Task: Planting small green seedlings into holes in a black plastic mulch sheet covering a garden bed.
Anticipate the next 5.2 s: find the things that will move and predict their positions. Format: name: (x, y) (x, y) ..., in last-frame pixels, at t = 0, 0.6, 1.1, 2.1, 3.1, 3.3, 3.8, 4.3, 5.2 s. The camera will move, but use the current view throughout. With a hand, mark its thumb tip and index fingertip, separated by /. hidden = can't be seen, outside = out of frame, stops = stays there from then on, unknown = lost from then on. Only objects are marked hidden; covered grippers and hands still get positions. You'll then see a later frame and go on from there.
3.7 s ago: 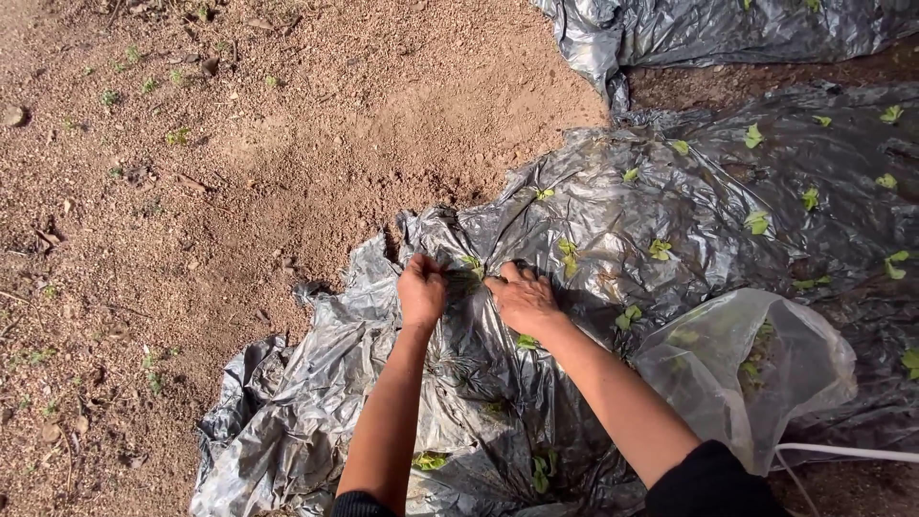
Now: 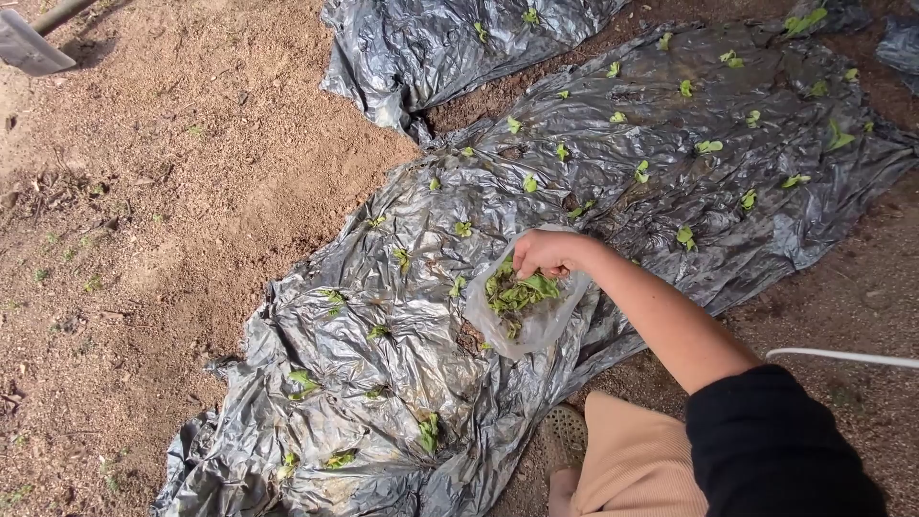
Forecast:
small green leafy seedling: (537, 284) (437, 422) (335, 400) (342, 420) (359, 382) (355, 381) (339, 394) (295, 379) (163, 428)
left hand: outside/(403, 481) (418, 443)/(414, 416) (372, 413)/(385, 402) (389, 429)/(387, 412) (385, 439)/(377, 436) (376, 443)/(370, 438) (362, 436)/(350, 441) (335, 431)/(339, 444) (204, 447)/(223, 437)
right hand: (519, 274)/(516, 267) (410, 407)/(410, 394) (404, 366)/(394, 366) (402, 418)/(373, 386) (388, 429)/(364, 383) (392, 432)/(362, 388) (366, 427)/(316, 378) (324, 442)/(239, 455) outside/(467, 516)

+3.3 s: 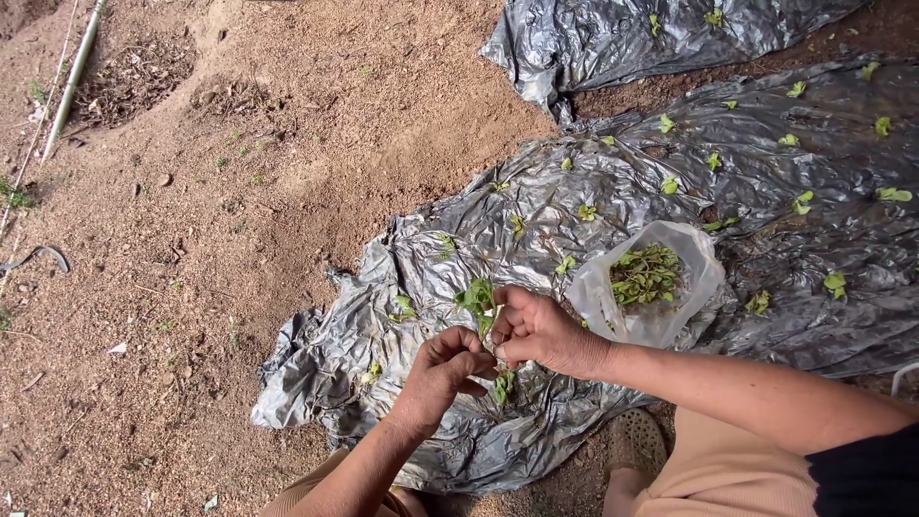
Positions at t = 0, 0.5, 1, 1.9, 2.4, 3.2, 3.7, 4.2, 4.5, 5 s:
small green leafy seedling: (478, 303) (467, 306) (436, 281) (329, 286) (320, 286) (382, 234) (366, 245) (375, 245) (383, 254) (388, 260)
left hand: (481, 362)/(478, 355) (475, 349)/(463, 350) (457, 335)/(457, 347) (353, 311)/(367, 309) (333, 305)/(342, 308) (382, 244)/(386, 252) (365, 255)/(372, 264) (372, 255)/(381, 263) (379, 264)/(389, 271) (383, 269)/(389, 280)
right hand: (500, 356)/(482, 311) (484, 341)/(456, 284) (456, 335)/(403, 314) (513, 474)/(536, 460) (534, 386)/(504, 390) (418, 282)/(411, 272) (416, 281)/(408, 273) (408, 270)/(409, 271) (403, 279)/(413, 262) (400, 268)/(404, 260)

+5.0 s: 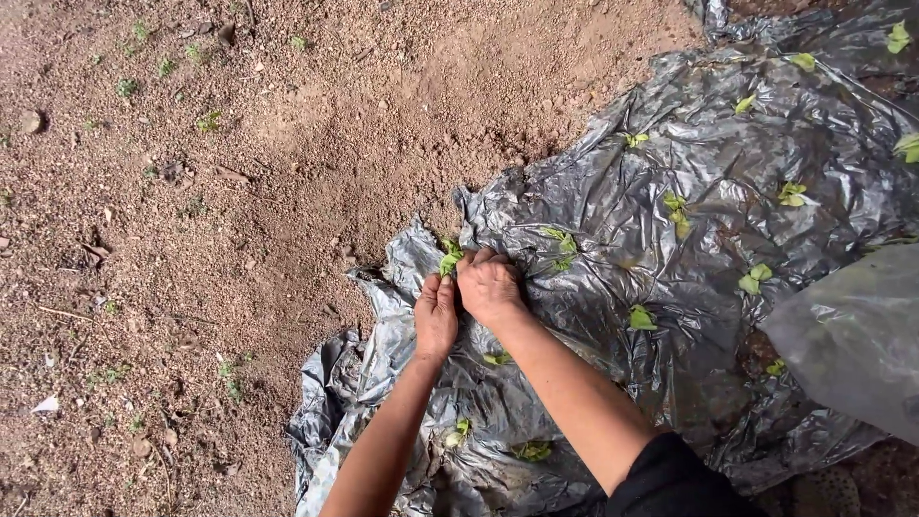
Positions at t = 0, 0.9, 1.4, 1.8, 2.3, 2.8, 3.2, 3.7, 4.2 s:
small green leafy seedling: (449, 260) (451, 258) (452, 253) (455, 259) (447, 267) (453, 274) (465, 275) (463, 269) (461, 268)
left hand: (446, 277)/(453, 288) (450, 276)/(458, 287) (456, 271)/(466, 280) (469, 279)/(470, 278) (462, 290)/(459, 283) stops
right hand: (472, 274)/(478, 264) (492, 293)/(479, 296) (509, 301)/(491, 301) (492, 298)/(482, 291) (498, 302)/(483, 294) (499, 299)/(474, 293) (492, 299)/(484, 297) (500, 302)/(484, 285) (478, 303)/(482, 295)

